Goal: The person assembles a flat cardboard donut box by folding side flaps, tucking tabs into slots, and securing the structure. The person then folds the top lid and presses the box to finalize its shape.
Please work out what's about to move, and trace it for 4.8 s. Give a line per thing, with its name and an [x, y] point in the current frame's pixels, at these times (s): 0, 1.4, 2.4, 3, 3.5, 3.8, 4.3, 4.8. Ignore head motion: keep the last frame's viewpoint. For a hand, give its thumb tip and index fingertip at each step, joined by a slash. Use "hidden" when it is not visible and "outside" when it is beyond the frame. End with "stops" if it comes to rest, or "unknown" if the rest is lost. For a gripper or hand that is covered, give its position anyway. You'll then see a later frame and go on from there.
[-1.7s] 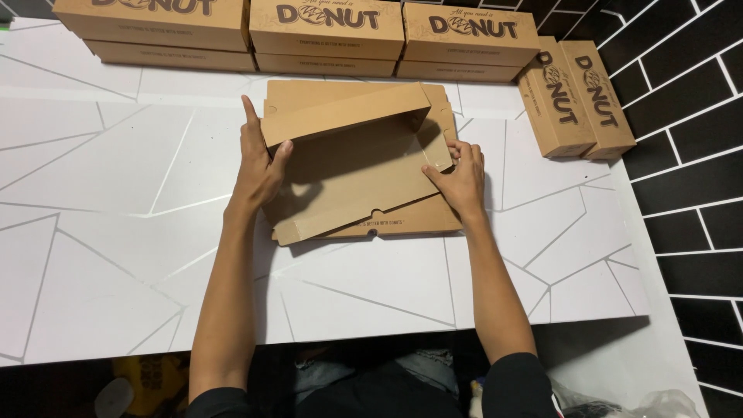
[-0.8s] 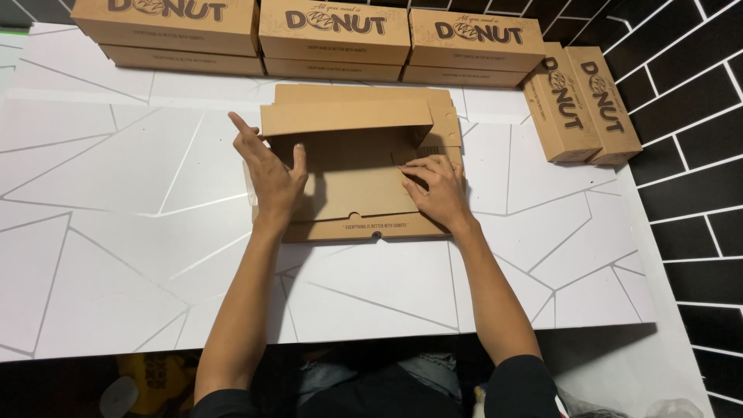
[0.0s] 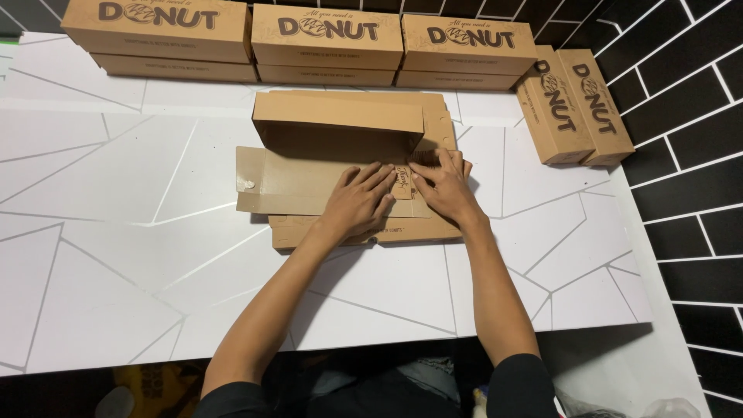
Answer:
right hand: [415, 179]/[409, 169] [415, 207]/[410, 202] [413, 161]/[429, 174] [410, 164]/[435, 180] [407, 187]/[432, 193] [404, 177]/[427, 184] [402, 184]/[425, 190] [411, 161]/[426, 173]

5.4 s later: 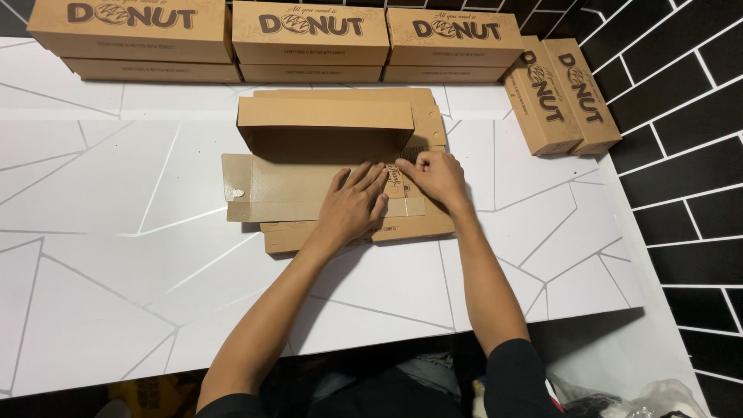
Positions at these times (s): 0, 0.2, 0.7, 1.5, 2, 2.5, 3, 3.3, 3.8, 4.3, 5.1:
right hand: [394, 169]/[418, 182] [401, 160]/[416, 174] [393, 164]/[414, 176] [396, 167]/[413, 176] [406, 160]/[417, 173] [396, 166]/[415, 173] [393, 196]/[414, 177] [397, 161]/[414, 167] [395, 196]/[418, 176] [395, 188]/[416, 175] [393, 199]/[418, 177]

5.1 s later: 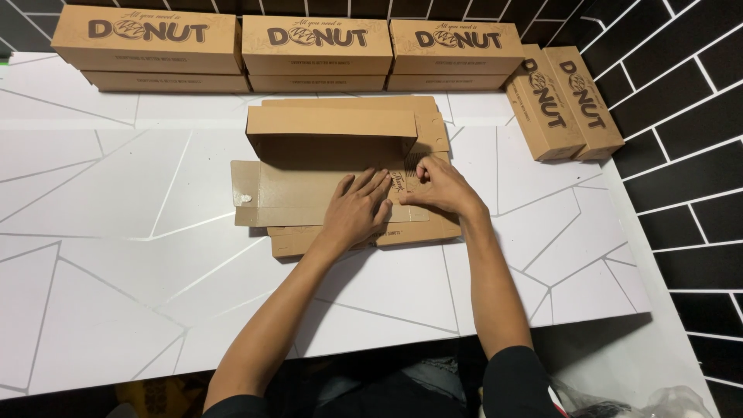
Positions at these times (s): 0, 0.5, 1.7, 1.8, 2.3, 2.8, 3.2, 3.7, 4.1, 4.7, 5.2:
right hand: [397, 203]/[422, 182] [399, 181]/[422, 178] [407, 168]/[422, 168] [402, 175]/[421, 169] [403, 169]/[422, 172] [406, 200]/[424, 180] [407, 166]/[422, 168] [405, 196]/[424, 178] [404, 176]/[424, 175] [402, 167]/[422, 168] [404, 169]/[424, 171]

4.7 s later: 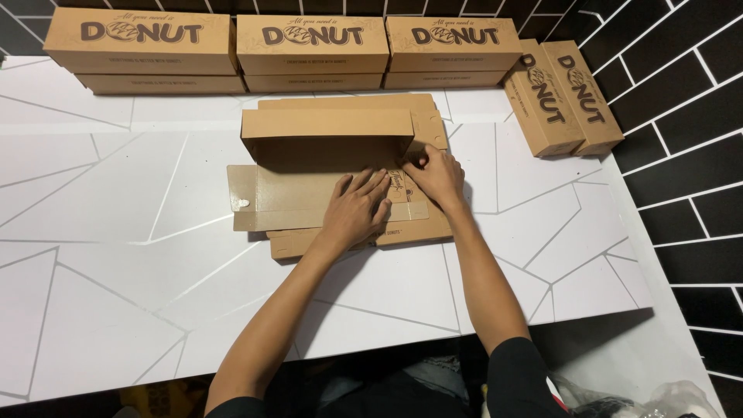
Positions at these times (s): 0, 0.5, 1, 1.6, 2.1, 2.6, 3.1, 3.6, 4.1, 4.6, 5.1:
right hand: [401, 166]/[421, 166] [403, 168]/[423, 170] [404, 206]/[422, 178] [401, 202]/[419, 178] [400, 176]/[419, 169] [406, 166]/[421, 166] [403, 165]/[422, 167] [404, 202]/[423, 178] [403, 188]/[423, 177] [404, 166]/[422, 171] [406, 166]/[422, 170]

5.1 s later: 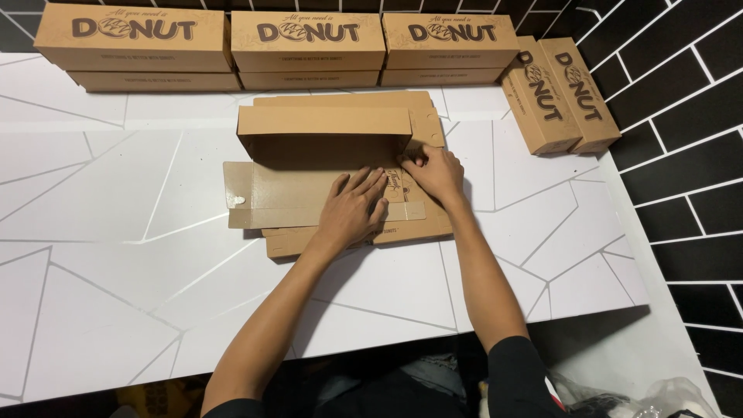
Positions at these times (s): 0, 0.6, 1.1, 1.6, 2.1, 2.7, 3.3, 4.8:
partly folded brown cardboard donut box: [324, 165] [324, 165] [324, 165] [324, 165] [323, 166] [324, 165] [343, 169] [362, 167]
left hand: [382, 200]/[385, 175] [384, 200]/[385, 175] [383, 200]/[385, 175] [383, 200]/[385, 175] [383, 200]/[384, 175] [383, 200]/[385, 175] [367, 189]/[374, 174] [291, 195]/[292, 185]
right hand: [403, 164]/[419, 168] [398, 163]/[418, 166] [396, 192]/[417, 176] [397, 197]/[417, 178] [398, 176]/[416, 173] [400, 164]/[416, 167] [390, 193]/[410, 178] [354, 202]/[353, 187]

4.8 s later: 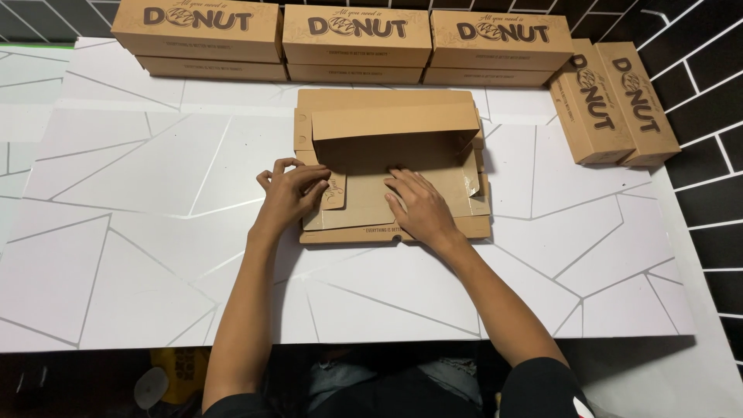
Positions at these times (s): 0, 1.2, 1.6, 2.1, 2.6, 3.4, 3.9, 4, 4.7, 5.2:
left hand: [326, 185]/[328, 175] [331, 204]/[304, 176] [327, 174]/[297, 162] [334, 204]/[304, 173] [331, 199]/[300, 170] [335, 200]/[305, 171] [334, 201]/[303, 170] [329, 182]/[297, 165] [338, 216]/[309, 176] [331, 182]/[298, 164]
right hand: [386, 196]/[386, 182] [339, 181]/[355, 169] stops

